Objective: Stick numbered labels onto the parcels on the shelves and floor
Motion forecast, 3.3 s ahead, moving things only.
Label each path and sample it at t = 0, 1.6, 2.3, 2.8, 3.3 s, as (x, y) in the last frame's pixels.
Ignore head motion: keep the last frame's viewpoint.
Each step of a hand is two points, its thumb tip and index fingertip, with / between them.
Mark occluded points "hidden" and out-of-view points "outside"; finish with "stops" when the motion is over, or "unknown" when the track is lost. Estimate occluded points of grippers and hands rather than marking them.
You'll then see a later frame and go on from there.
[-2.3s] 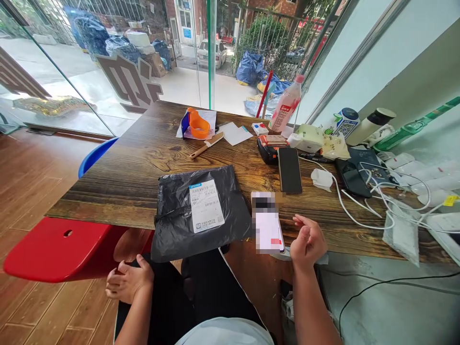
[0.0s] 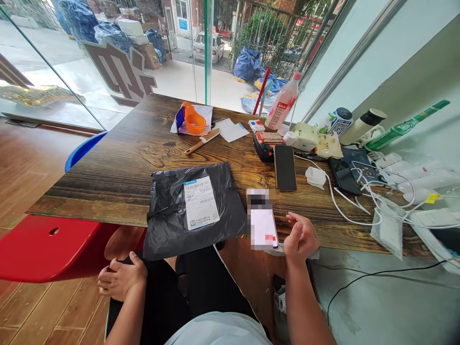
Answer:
right hand: (298, 224)/(290, 215) (298, 224)/(291, 215) (297, 225)/(290, 215) (276, 242)/(275, 217) (266, 264)/(266, 220)

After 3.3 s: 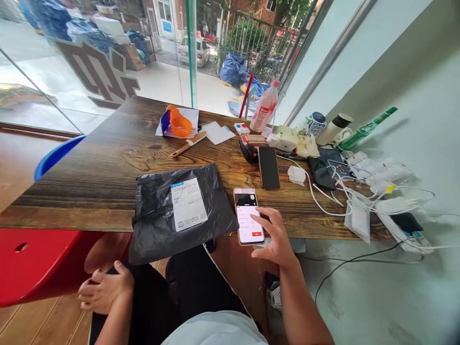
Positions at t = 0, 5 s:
right hand: (251, 256)/(251, 216) (283, 224)/(269, 219)

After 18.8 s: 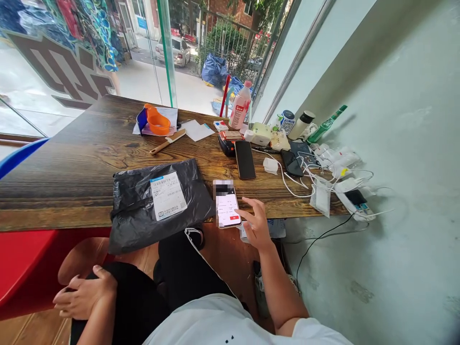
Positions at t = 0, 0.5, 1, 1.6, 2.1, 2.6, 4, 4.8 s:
right hand: (245, 222)/(234, 210) (231, 230)/(234, 212) (232, 228)/(233, 217) (232, 231)/(240, 205) (244, 172)/(259, 157) (250, 166)/(262, 158) (252, 138)/(251, 132) (251, 138)/(250, 133)

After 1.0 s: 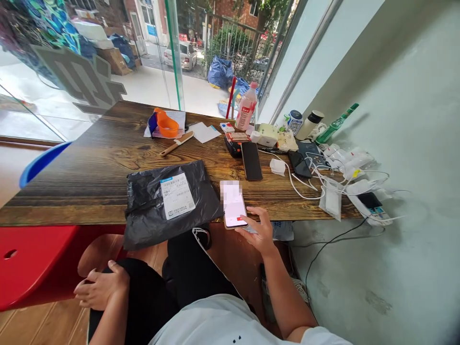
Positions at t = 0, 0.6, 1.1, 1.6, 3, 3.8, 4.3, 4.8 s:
left hand: (112, 261)/(96, 272) (99, 273)/(84, 282) (130, 197)/(110, 179) (218, 155)/(217, 140) (255, 135)/(253, 136) (244, 125)/(242, 128) (255, 136)/(254, 135) unknown
right hand: (239, 228)/(240, 217) (239, 231)/(247, 205) (251, 173)/(267, 158) (257, 167)/(270, 159) (259, 139)/(258, 133) stops

